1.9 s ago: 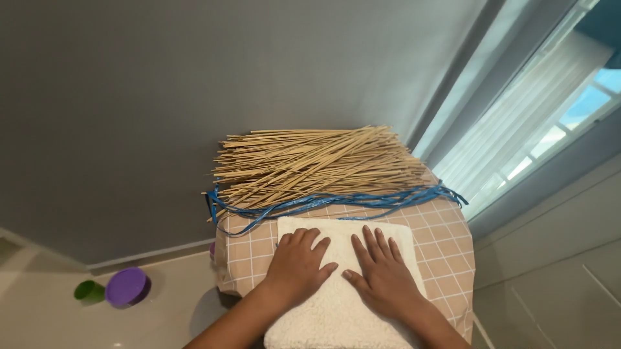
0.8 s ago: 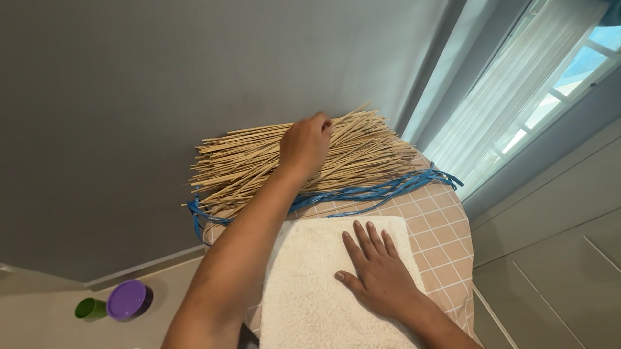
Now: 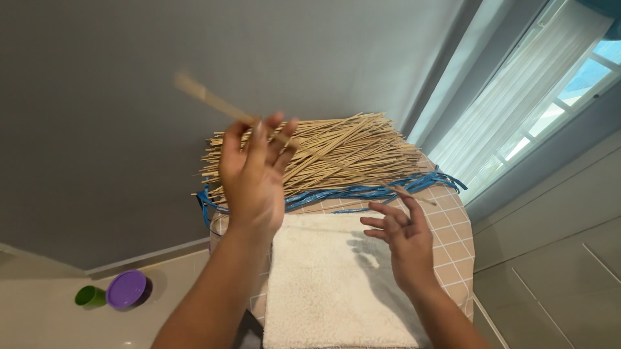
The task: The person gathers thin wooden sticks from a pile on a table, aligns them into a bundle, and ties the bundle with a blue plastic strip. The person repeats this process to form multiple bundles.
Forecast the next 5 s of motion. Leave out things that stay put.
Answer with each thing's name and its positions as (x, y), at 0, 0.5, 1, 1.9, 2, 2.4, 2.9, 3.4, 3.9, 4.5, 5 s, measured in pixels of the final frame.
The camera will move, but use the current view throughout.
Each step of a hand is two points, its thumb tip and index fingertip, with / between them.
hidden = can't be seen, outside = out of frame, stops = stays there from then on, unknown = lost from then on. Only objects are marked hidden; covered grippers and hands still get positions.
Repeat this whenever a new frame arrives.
bundle of thin wooden sticks: (296, 145) (322, 220) (317, 223) (317, 222) (321, 224) (318, 225) (314, 221) (303, 221) (298, 160) (284, 169) (263, 245)
left hand: (258, 127)/(255, 124) (306, 225)/(309, 216) (274, 225)/(279, 222) (282, 223)/(282, 222) (283, 224)/(283, 223) (288, 222)/(289, 221) (289, 222)/(289, 218) (282, 216)/(286, 214) (304, 180)/(331, 175) (301, 212)/(317, 223) (264, 241)/(290, 236)
right hand: (387, 216)/(397, 190) (394, 216)/(391, 220) (418, 176)/(416, 169) (375, 161)/(373, 164) (390, 166)/(384, 163) (399, 186)/(392, 175) (359, 228)/(346, 221) (359, 235)/(351, 218) (345, 235)/(343, 241) (361, 208)/(347, 191) (332, 157)/(312, 147)

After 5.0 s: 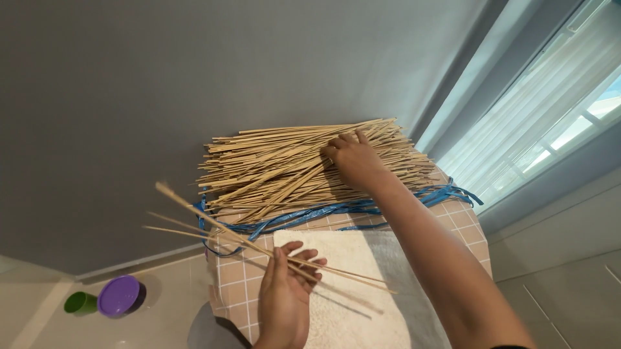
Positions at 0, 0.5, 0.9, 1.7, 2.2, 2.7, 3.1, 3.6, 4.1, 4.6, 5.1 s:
bundle of thin wooden sticks: (272, 254) (271, 255) (271, 255) (273, 256) (267, 256) (245, 223) (329, 155) (341, 161) (379, 168) (354, 155) (368, 159)
left hand: (273, 250)/(300, 244) (283, 253)/(302, 254) (285, 255)/(305, 255) (287, 255)/(306, 254) (282, 255)/(301, 251) (276, 240)/(297, 242) (346, 201)/(361, 210) (344, 215)/(353, 243) (357, 215)/(381, 203) (360, 207)/(373, 221) (381, 199)/(372, 228)
right hand: (343, 161)/(322, 150) (342, 163)/(331, 158) (351, 162)/(341, 159) (359, 150)/(340, 146) (375, 127)/(371, 134) (435, 118)/(444, 124) (419, 163)/(405, 158) (356, 218)/(346, 212) (349, 216)/(335, 217) (342, 234)/(338, 208) (383, 225)/(394, 192)

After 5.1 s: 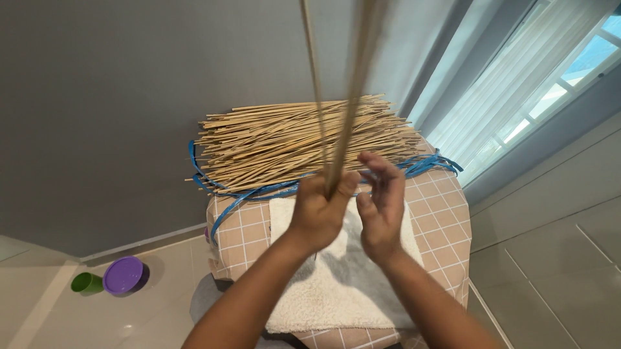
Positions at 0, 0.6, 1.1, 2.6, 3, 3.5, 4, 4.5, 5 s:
bundle of thin wooden sticks: (344, 131) (415, 143) (378, 146) (331, 144) (274, 154) (276, 155) (277, 152) (265, 149) (251, 135)
left hand: (358, 170)/(351, 199) (365, 221)/(349, 240) (349, 232)/(351, 245) (329, 225)/(334, 239) (295, 220)/(308, 235) (299, 219)/(311, 234) (301, 219)/(314, 234) (298, 219)/(315, 232) (299, 217)/(317, 227)
right hand: (360, 195)/(373, 164) (364, 163)/(350, 167) (324, 198)/(321, 203) (408, 147)/(347, 141) (344, 146)/(322, 128) (341, 144)/(329, 141) (350, 135)/(337, 128) (344, 129)/(346, 132) (366, 76)/(360, 87)

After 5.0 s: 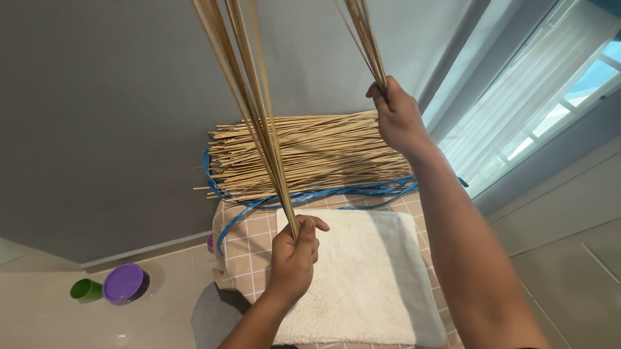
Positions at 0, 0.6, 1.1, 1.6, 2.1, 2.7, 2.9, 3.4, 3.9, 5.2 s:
bundle of thin wooden sticks: (267, 141) (322, 104) (346, 100) (342, 107) (376, 117) (370, 132) (373, 139) (390, 145) (426, 151) (390, 139)
left hand: (310, 221)/(326, 232) (352, 169)/(346, 155) (355, 169)/(354, 170) (355, 167)/(363, 178) (366, 182)/(380, 196) (360, 217)/(377, 220) (364, 211)/(378, 223) (366, 216)/(368, 229) (368, 223)/(363, 233) (365, 229)/(361, 235)
right hand: (378, 89)/(372, 99) (424, 90)/(412, 92) (506, 47)/(488, 48) (500, 94)/(488, 100) (396, 165)/(381, 162) (373, 196)/(356, 196) (371, 200)/(353, 197) (350, 203)/(346, 200) (367, 183)/(378, 152) (336, 195)/(347, 165)

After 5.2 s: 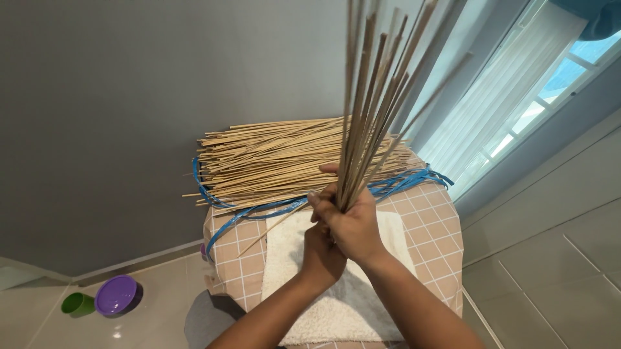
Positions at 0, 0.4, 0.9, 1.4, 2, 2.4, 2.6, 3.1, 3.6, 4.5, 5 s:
bundle of thin wooden sticks: (363, 141) (359, 143) (349, 143) (359, 146) (351, 149) (378, 145) (382, 139) (378, 136) (392, 162) (386, 154) (383, 156)
left hand: (345, 230)/(341, 237) (345, 225)/(342, 234) (335, 228)/(334, 235) (339, 229)/(341, 234) (336, 232)/(341, 235) (339, 229)/(343, 232) (341, 227)/(345, 227) (337, 230)/(342, 235) (347, 250)/(349, 248) (329, 273)/(333, 258) (277, 146)/(273, 132)
right hand: (311, 198)/(321, 168) (312, 200)/(309, 194) (306, 206)/(305, 201) (307, 207)/(313, 179) (310, 215)/(320, 177) (318, 179)/(316, 178) (333, 171)/(328, 176) (328, 167)/(323, 163) (319, 224)/(315, 224) (325, 207)/(335, 234) (326, 210)/(336, 233)

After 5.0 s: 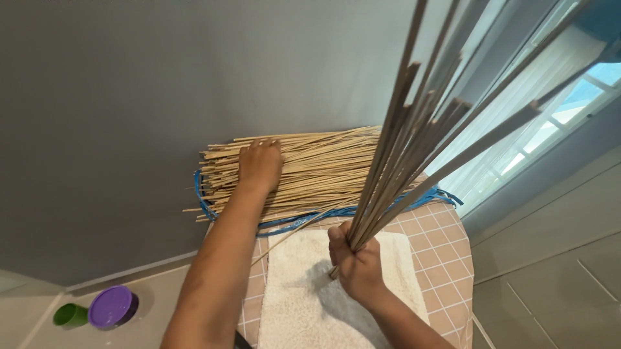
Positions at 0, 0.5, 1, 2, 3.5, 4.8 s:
bundle of thin wooden sticks: (393, 174) (384, 175) (391, 172) (391, 174) (379, 173) (377, 169)
left hand: (282, 158)/(278, 143) (265, 162)/(275, 161) (263, 167)/(277, 156) (319, 233)/(334, 222) (346, 252)/(342, 234) (337, 249)/(328, 262)
right hand: (332, 229)/(342, 253) (329, 229)/(336, 255) (332, 226)/(339, 249) (332, 222)/(316, 226) (313, 228)/(300, 224) (317, 213)/(311, 208)

